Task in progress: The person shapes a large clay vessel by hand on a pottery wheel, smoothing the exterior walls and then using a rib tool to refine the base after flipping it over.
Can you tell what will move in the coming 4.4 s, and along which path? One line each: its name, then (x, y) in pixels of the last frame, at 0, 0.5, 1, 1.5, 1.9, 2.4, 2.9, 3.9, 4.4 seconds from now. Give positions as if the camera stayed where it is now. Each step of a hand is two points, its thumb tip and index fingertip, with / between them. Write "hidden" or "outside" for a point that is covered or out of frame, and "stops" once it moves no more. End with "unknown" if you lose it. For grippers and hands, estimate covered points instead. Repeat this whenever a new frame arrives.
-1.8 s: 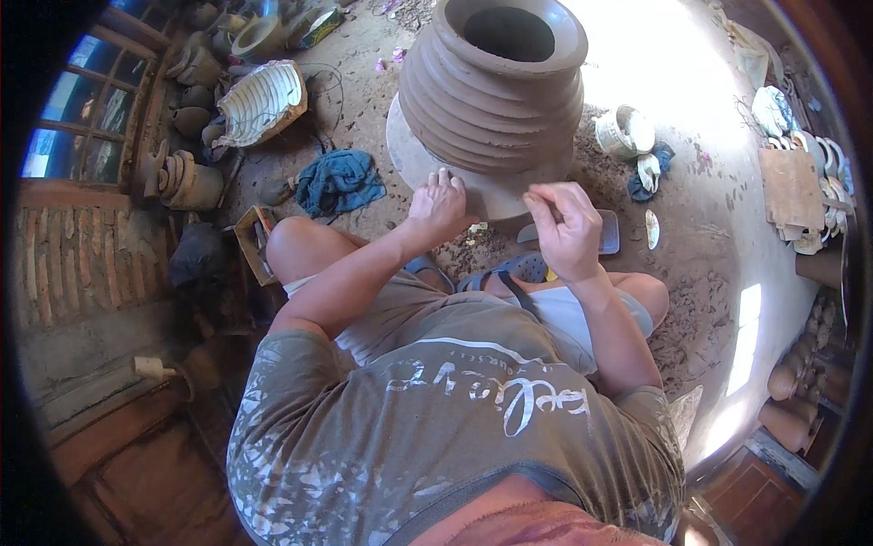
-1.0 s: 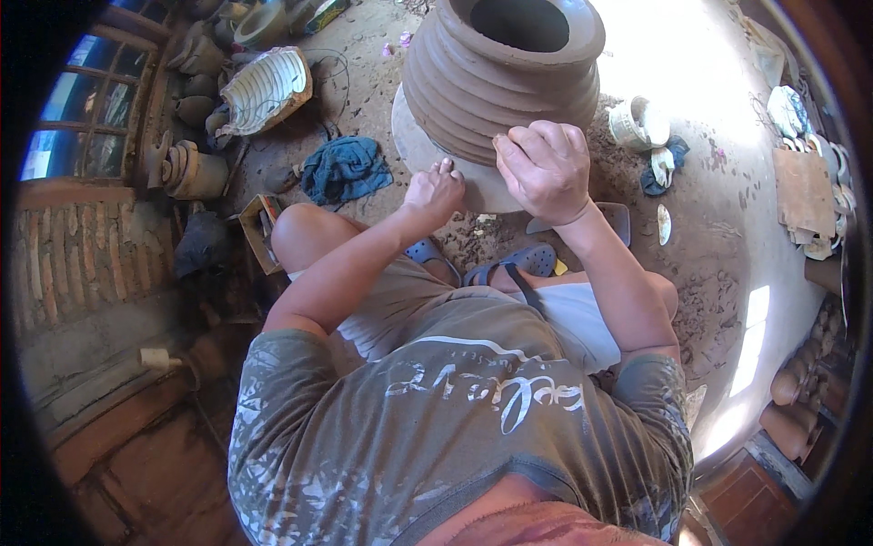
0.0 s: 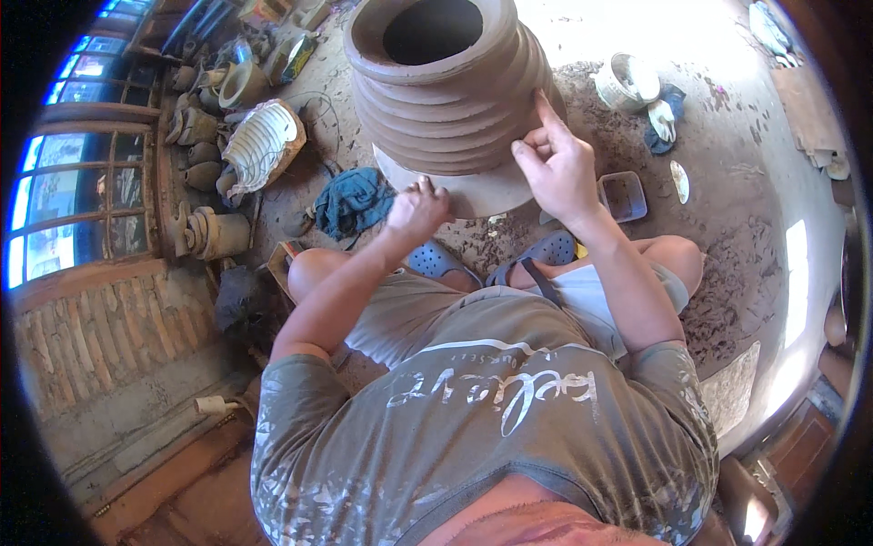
left hand: (448, 219)/(433, 194) (500, 217)/(494, 207) (505, 210)/(508, 247) (477, 196)/(467, 198) (485, 214)/(451, 192) (459, 217)/(419, 180) (420, 209)/(400, 154) (495, 213)/(467, 188) (521, 224)/(488, 192)
right hand: (519, 145)/(538, 97) (455, 217)/(447, 189) (514, 238)/(510, 224) (532, 204)/(532, 193) (526, 142)/(530, 126) (505, 132)/(516, 129) (558, 93)/(560, 72) (505, 175)/(515, 163) (479, 159)/(475, 151)

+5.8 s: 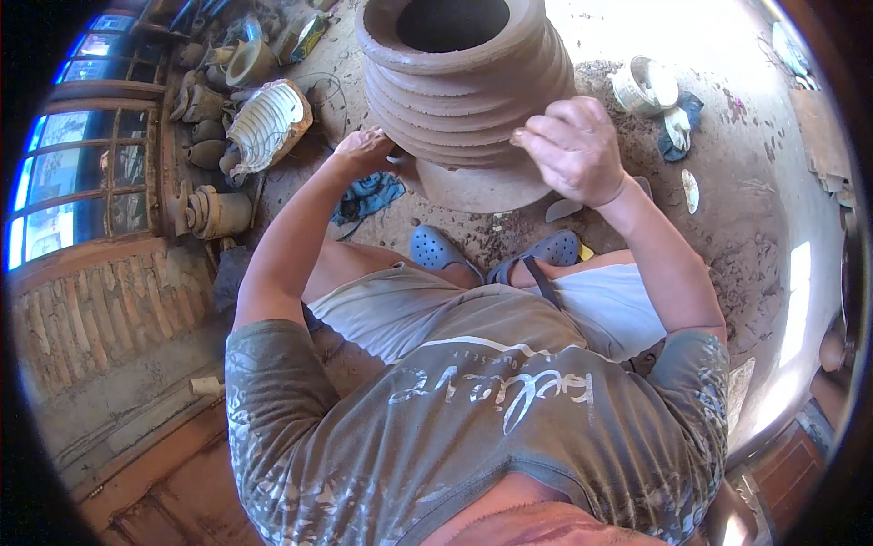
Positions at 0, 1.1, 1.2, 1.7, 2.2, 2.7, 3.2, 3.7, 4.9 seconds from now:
left hand: (391, 177)/(399, 141) (525, 224)/(514, 200) (533, 225)/(525, 202) (510, 207)/(502, 209) (503, 204)/(510, 254) (536, 231)/(533, 237) (500, 214)/(479, 189) (499, 211)/(472, 181) (460, 209)/(440, 165)
right hand: (530, 145)/(525, 138) (540, 117)/(541, 127) (513, 134)/(517, 146) (518, 218)/(518, 195) (517, 254)/(517, 240) (540, 239)/(537, 224) (529, 196)/(537, 187) (517, 194)/(532, 185) (480, 158)/(476, 157)

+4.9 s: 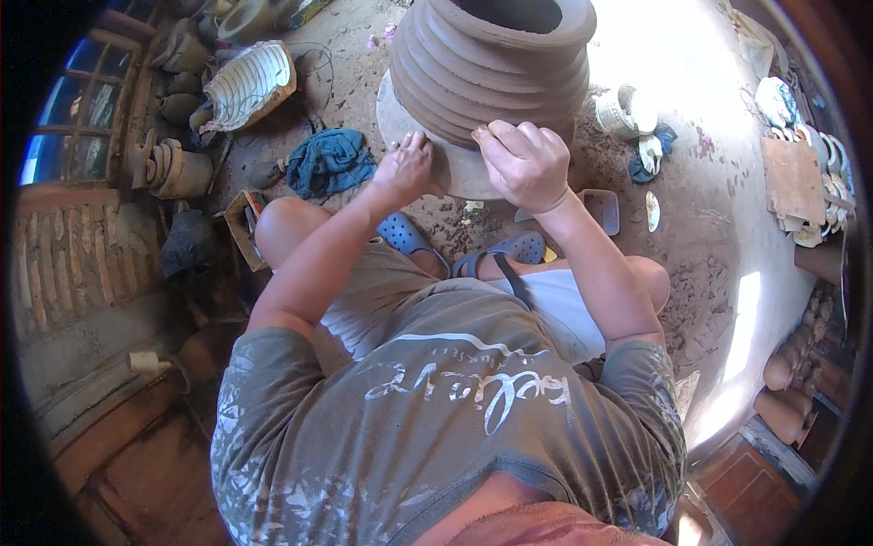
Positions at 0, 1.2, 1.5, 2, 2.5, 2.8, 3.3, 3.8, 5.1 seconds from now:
large ribbed clay vessel: (491, 59) (482, 62) (478, 61) (467, 50) (461, 46) (463, 50) (482, 61) (484, 63) (475, 60)
left hand: (438, 196)/(425, 150) (500, 218)/(495, 193) (512, 215)/(512, 197) (486, 219)/(492, 194) (458, 197)/(426, 168) (459, 201)/(423, 165) (460, 189)/(435, 164) (411, 182)/(395, 139) (526, 227)/(527, 213)
right hand: (488, 141)/(485, 138) (573, 104)/(572, 111) (549, 120)/(552, 130) (531, 165)/(534, 158) (548, 180)/(549, 173) (531, 174)/(536, 163) (474, 152)/(472, 138) (513, 153)/(507, 145) (503, 147)/(507, 153)

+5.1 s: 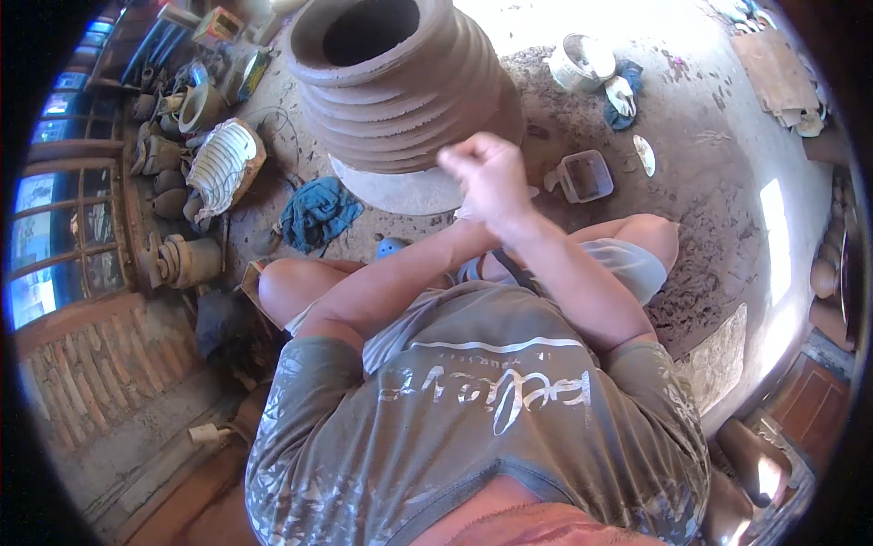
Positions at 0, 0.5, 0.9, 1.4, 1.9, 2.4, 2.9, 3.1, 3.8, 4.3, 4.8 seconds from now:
left hand: (510, 219)/(508, 204) (463, 197)/(475, 218) (444, 195)/(427, 196) (453, 216)/(418, 197) (448, 215)/(408, 197) (388, 210)/(355, 171) (382, 208)/(356, 166) (394, 212)/(366, 172) (408, 214)/(372, 178) (408, 215)/(374, 179) (425, 212)/(433, 221)
right hand: (444, 156)/(450, 160) (478, 220)/(476, 204) (496, 206)/(499, 202) (475, 155)/(478, 146) (444, 166)/(434, 153) (463, 153)/(452, 152) (503, 114)/(502, 101) (493, 116)/(497, 89) (497, 126)/(500, 112) (450, 172)/(463, 128) (434, 238)/(436, 222)

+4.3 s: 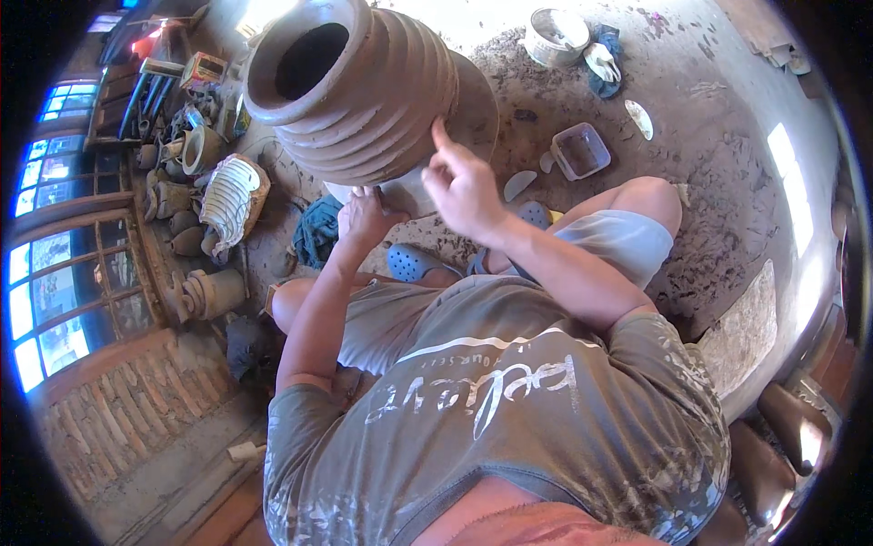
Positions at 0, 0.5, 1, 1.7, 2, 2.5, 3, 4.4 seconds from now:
left hand: (406, 220)/(368, 191) (414, 214)/(427, 222) (438, 215)/(446, 221) (405, 219)/(359, 173) (391, 223)/(355, 170) (413, 219)/(364, 179) (419, 206)/(377, 178) (447, 204)/(458, 232)
right hand: (426, 172)/(430, 127) (426, 238)/(426, 222) (449, 226)/(446, 215) (422, 148)/(439, 142) (437, 137)/(459, 130) (451, 131)/(452, 95) (409, 192)/(425, 133) (456, 242)/(459, 230)

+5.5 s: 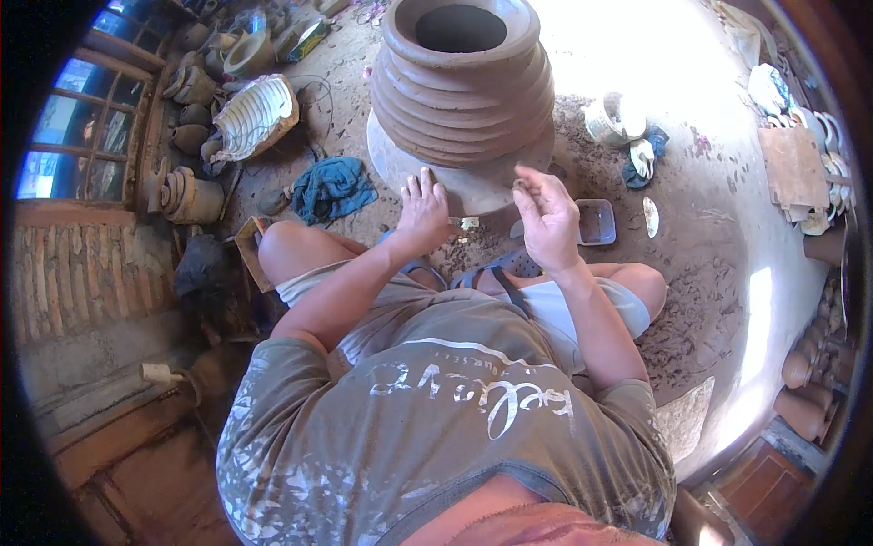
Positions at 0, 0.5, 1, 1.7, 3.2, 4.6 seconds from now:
left hand: (459, 231)/(431, 184) (428, 217)/(410, 164) (455, 220)/(430, 173) (406, 204)/(403, 152) (458, 226)/(445, 202) (427, 213)/(403, 181)
right hand: (517, 188)/(521, 186) (490, 180)/(495, 173) (456, 162)/(449, 152) (479, 164)/(470, 157) (532, 125)/(534, 134) (519, 179)/(520, 176)

